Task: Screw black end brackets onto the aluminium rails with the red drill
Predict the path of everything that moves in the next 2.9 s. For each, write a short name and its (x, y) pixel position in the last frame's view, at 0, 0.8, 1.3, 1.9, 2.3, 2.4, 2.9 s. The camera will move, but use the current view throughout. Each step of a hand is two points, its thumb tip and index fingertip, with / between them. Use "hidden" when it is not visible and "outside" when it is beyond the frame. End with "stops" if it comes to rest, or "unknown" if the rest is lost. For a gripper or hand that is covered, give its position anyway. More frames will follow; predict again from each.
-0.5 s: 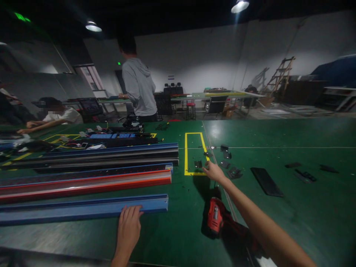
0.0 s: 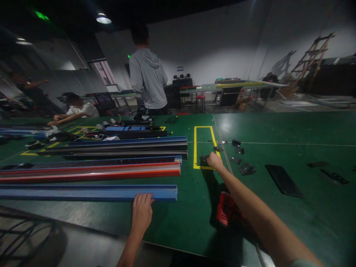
black end bracket: (205, 159) (180, 190) stops
left hand: (150, 199)/(154, 198) (151, 199)/(154, 197) (151, 199)/(154, 197) (151, 199)/(154, 197) (152, 197)/(155, 195) (152, 197)/(155, 195) (157, 201)/(158, 195)
right hand: (205, 158)/(207, 158) (182, 195)/(182, 195) (181, 196)/(182, 186) (174, 204)/(176, 189) (175, 202)/(176, 189) (175, 202)/(176, 189) (204, 206)/(203, 196)

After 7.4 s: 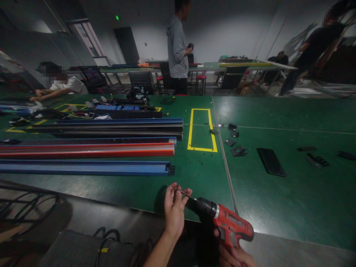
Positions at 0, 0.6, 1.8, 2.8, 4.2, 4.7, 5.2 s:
red cordless drill: (228, 225) (219, 212) (219, 209) (220, 190) (213, 183) stops
blue aluminium rail: (86, 168) (86, 168) (86, 168) (86, 168) (97, 166) stops
left hand: (180, 190)/(176, 185) (173, 187)/(168, 186) (171, 186)/(165, 183) (165, 178)/(170, 166) (164, 175)/(173, 165) (164, 173)/(173, 167) (165, 167)/(171, 171)
right hand: (235, 253)/(220, 240) (216, 230)/(209, 223) (216, 229)/(216, 232) (221, 204)/(213, 197) (212, 195)/(205, 190) stops

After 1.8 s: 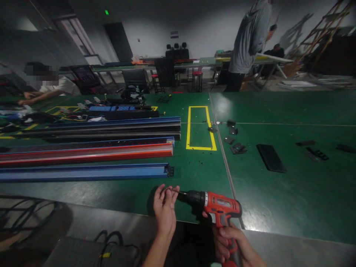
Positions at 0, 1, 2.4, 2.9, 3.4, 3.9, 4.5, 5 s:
red cordless drill: (221, 210) (221, 190) (213, 183) (213, 182) (213, 183) (215, 182) (215, 182) (214, 179)
blue aluminium rail: (85, 173) (85, 173) (92, 171) stops
left hand: (170, 189)/(164, 186) (164, 181)/(168, 168) (163, 177)/(172, 167) (162, 175)/(171, 168) (163, 168)/(170, 172) (164, 170)/(170, 172) stops
right hand: (219, 231)/(218, 233) (222, 205)/(214, 198) (213, 196)/(206, 190) (213, 196)/(207, 191) (213, 196)/(206, 190) (215, 196)/(204, 187) (215, 195)/(208, 189) (214, 191)/(206, 186)

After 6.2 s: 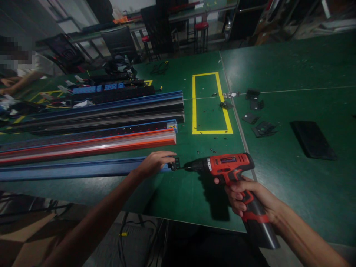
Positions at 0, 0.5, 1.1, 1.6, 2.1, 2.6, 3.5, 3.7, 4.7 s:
blue aluminium rail: (86, 169) (80, 171) (85, 174) (75, 176) (61, 180) (69, 175) stops
left hand: (165, 160)/(174, 163) (165, 159)/(175, 163) (164, 159)/(176, 162) (164, 159)/(177, 160) (161, 154)/(165, 150) (150, 159)/(149, 157) stops
right hand: (231, 189)/(221, 181) (232, 188)/(221, 184) (221, 182)/(226, 180) (217, 181)/(227, 187) stops

